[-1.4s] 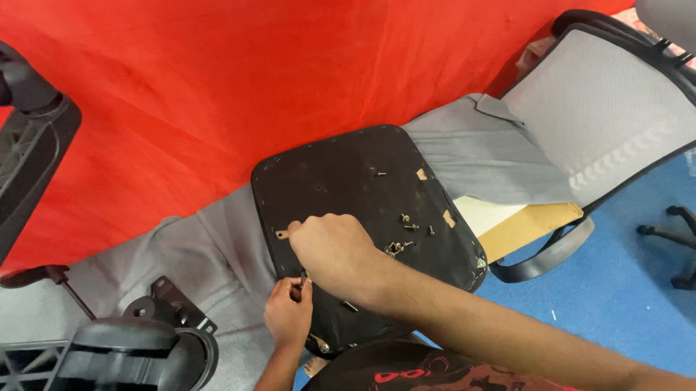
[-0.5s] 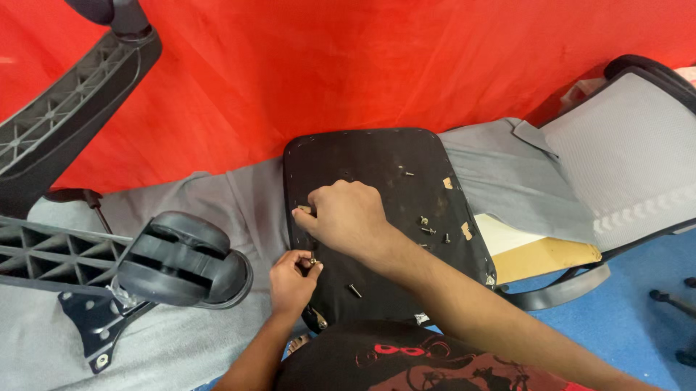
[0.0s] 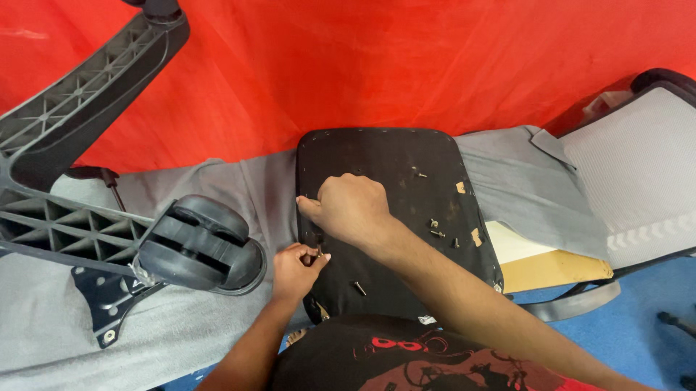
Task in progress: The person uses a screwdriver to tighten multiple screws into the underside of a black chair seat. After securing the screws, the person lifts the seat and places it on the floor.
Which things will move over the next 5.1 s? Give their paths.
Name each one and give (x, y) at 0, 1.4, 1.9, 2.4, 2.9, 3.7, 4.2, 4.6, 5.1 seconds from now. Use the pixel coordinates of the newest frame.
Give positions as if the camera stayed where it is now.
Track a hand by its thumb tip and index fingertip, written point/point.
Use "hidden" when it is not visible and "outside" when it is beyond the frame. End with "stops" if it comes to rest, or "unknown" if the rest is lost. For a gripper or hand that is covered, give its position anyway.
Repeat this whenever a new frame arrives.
black-handled screwdriver: (320, 237) (327, 222) (324, 227) (323, 223) (321, 230) (324, 228) (325, 221) (323, 215) (326, 222)
left hand: (326, 256)/(315, 255) (325, 250)/(326, 245) (322, 251)/(321, 247) (322, 250)/(322, 246) (322, 252)/(325, 247) (326, 251)/(326, 246) (317, 258)/(328, 249) (324, 250)/(322, 242) (320, 255)/(322, 242)
right hand: (300, 203)/(332, 217) (332, 184)/(319, 202) (318, 189)/(316, 202) (324, 188)/(307, 201) (308, 198)/(307, 207) (314, 191)/(312, 197) (328, 189)/(313, 187) (321, 182)/(320, 183) (316, 197)/(330, 191)

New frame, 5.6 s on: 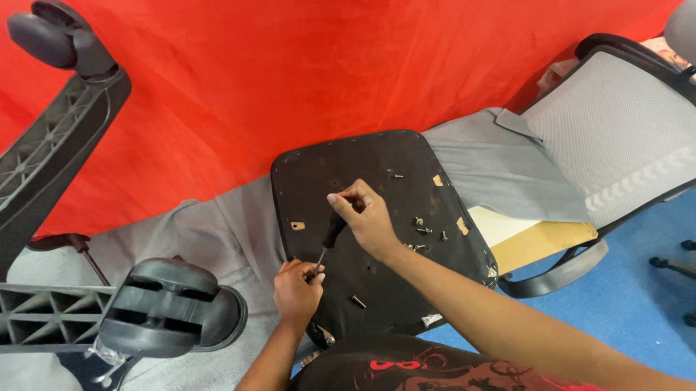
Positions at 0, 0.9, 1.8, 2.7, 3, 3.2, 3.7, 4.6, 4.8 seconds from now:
black-handled screwdriver: (331, 237) (327, 231) (326, 242) (316, 246) (316, 244) (318, 244) (318, 244) (426, 224) (457, 228)
left hand: (322, 275)/(322, 269) (321, 272)/(320, 268) (324, 272)/(321, 262) (324, 270)/(317, 262) (321, 274)/(321, 261) (321, 275)/(322, 260) (322, 274)/(320, 260) (315, 263)/(286, 256) (315, 260)/(285, 258)
right hand: (332, 198)/(341, 204) (335, 183)/(323, 200) (318, 212)/(320, 222) (301, 225)/(300, 217) (309, 232)/(312, 220) (308, 239)/(308, 224) (304, 232)/(323, 221) (399, 191)/(408, 194) (429, 214)/(440, 221)

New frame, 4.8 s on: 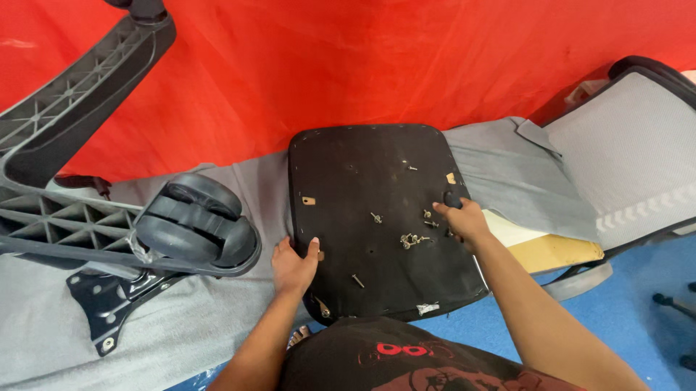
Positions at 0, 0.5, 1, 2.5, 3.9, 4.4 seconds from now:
black chair seat: (381, 220) (383, 223) (401, 225) (409, 182) (351, 164) (346, 164)
black-handled screwdriver: (461, 222) (489, 264) (499, 270) (479, 230) (447, 202) (446, 196)
left hand: (317, 241)/(286, 236) (315, 240)/(297, 248) (321, 232)/(300, 244) (308, 207)/(296, 218) (291, 209)/(286, 216) (289, 211)/(286, 215)
right hand: (435, 205)/(445, 212) (460, 227)/(475, 245) (469, 232)/(473, 247) (456, 213)/(456, 219) (419, 194)/(423, 199) (415, 191)/(420, 195)

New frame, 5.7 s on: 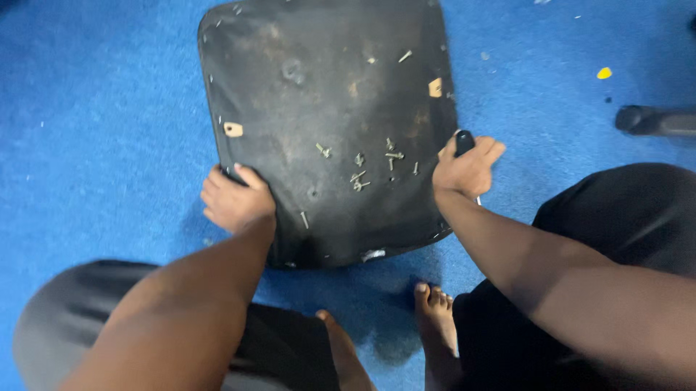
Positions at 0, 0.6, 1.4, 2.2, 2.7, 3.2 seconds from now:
black chair seat: (332, 128) (340, 123) (323, 105) (340, 128) (332, 138) (344, 137)
black-handled screwdriver: (470, 161) (479, 166) (475, 136) (482, 185) (482, 187) (491, 197)
left hand: (238, 165)/(216, 166) (267, 161)/(250, 135) (285, 181)/(260, 158) (286, 188)/(263, 161) (284, 191)/(261, 170) (290, 184)/(268, 166)
right hand: (455, 135)/(476, 140) (463, 138)/(482, 144) (459, 112)/(476, 117) (468, 152)/(487, 160) (466, 159)/(487, 165) (479, 167)/(499, 179)

